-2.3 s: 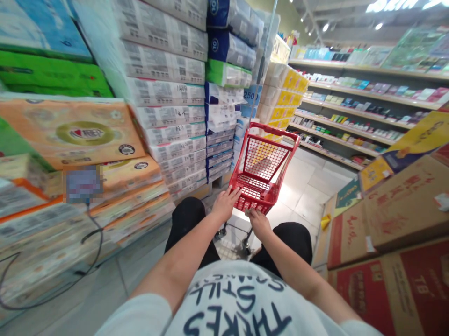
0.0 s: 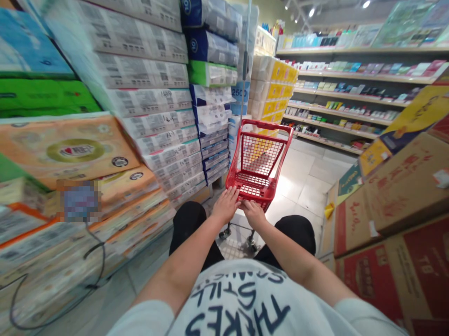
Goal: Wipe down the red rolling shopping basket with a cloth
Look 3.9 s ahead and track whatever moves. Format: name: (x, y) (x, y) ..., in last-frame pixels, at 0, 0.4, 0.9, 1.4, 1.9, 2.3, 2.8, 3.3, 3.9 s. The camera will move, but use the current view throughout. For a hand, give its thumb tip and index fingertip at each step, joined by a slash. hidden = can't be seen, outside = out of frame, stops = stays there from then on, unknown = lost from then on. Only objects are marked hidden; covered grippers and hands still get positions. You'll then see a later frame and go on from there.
red rolling shopping basket: (257, 170) (257, 171) (256, 171) (258, 172) (258, 171) (258, 171) (265, 175) (275, 175) (282, 178)
small grey cloth: (243, 205) (245, 210) (249, 207) (255, 213) (258, 209) (268, 196) (253, 208) (247, 205) (247, 198)
left hand: (240, 204)/(240, 191) (239, 203)/(240, 191) (238, 203)/(238, 191) (238, 203)/(239, 192) (239, 201)/(237, 192) (254, 208)/(255, 197) (242, 208)/(243, 198) (232, 209)/(243, 193) (230, 206)/(239, 191)
right hand: (243, 210)/(240, 206) (246, 214)/(242, 212) (251, 211)/(247, 207) (257, 215)/(253, 213) (263, 212)/(258, 210) (267, 202)/(264, 201) (255, 210)/(253, 206) (253, 208)/(247, 204) (252, 201)/(246, 198)

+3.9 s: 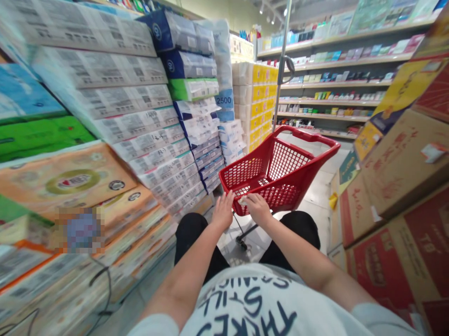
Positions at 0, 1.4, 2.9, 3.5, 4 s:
red rolling shopping basket: (275, 175) (270, 172) (265, 174) stops
small grey cloth: (243, 201) (256, 180) (249, 185) (272, 178) (265, 179)
right hand: (248, 204)/(242, 201) (259, 183)/(255, 182) (251, 189)/(249, 187) (275, 181)/(272, 180) (269, 184)/(264, 180)

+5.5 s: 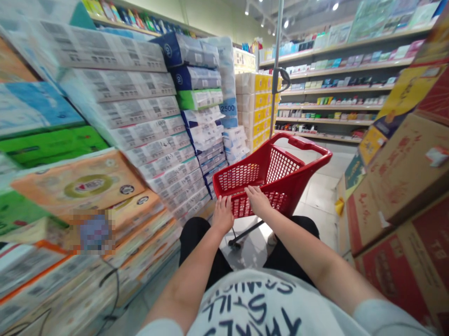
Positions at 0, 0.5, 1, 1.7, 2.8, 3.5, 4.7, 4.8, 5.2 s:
small grey cloth: (247, 190) (233, 189) (233, 201) (235, 210) (241, 202) (252, 200) (264, 197) (267, 202) (263, 192)
right hand: (252, 199)/(245, 189) (239, 200)/(231, 195) (234, 208)/(228, 205) (239, 214)/(235, 213) (244, 206)/(239, 203) (256, 205)/(251, 203) (267, 200)/(263, 198) (269, 204)/(265, 203) (266, 193)/(260, 192)

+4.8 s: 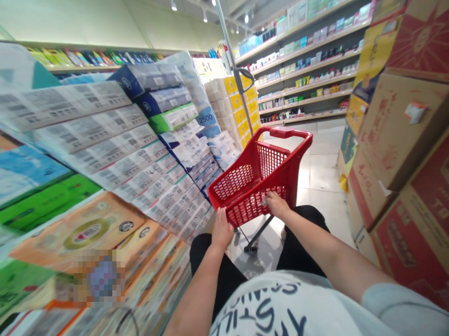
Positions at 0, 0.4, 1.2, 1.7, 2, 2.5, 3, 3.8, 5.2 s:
small grey cloth: (265, 201) (257, 192) (238, 208) (230, 211) (238, 218) (238, 215) (247, 206) hidden (276, 192)
right hand: (267, 202)/(263, 202) (260, 193)/(254, 193) (244, 211)/(239, 212) (233, 215)/(228, 214) (239, 223)/(237, 224) (243, 218)/(239, 220) (253, 209)/(249, 209) unknown

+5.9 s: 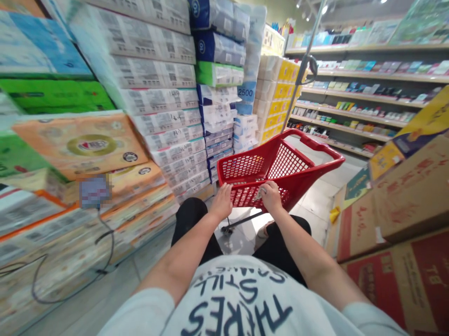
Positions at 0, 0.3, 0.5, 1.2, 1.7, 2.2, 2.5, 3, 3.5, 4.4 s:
small grey cloth: (259, 194) (258, 204) (250, 198) (242, 201) (234, 199) (247, 203) (250, 199) (253, 197) (259, 202) (267, 190)
right hand: (263, 190)/(259, 189) (259, 200)/(255, 202) (251, 195)/(247, 196) (242, 204)/(237, 205) (236, 206)/(231, 208) (249, 205)/(245, 204) (252, 199)/(247, 200) (257, 197)/(252, 195) (264, 204)/(261, 197) (268, 191)/(268, 185)

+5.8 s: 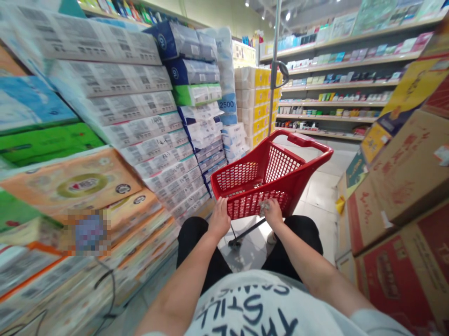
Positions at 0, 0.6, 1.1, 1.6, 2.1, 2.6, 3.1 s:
small grey cloth: (265, 206) (253, 207) (239, 210) (236, 213) (231, 211) (235, 212) (241, 208)
right hand: (266, 208)/(264, 204) (255, 208)/(250, 206) (243, 210)/(236, 206) (239, 212)/(233, 211) (232, 215)/(227, 217) (238, 212)/(232, 212) (243, 209)/(237, 210)

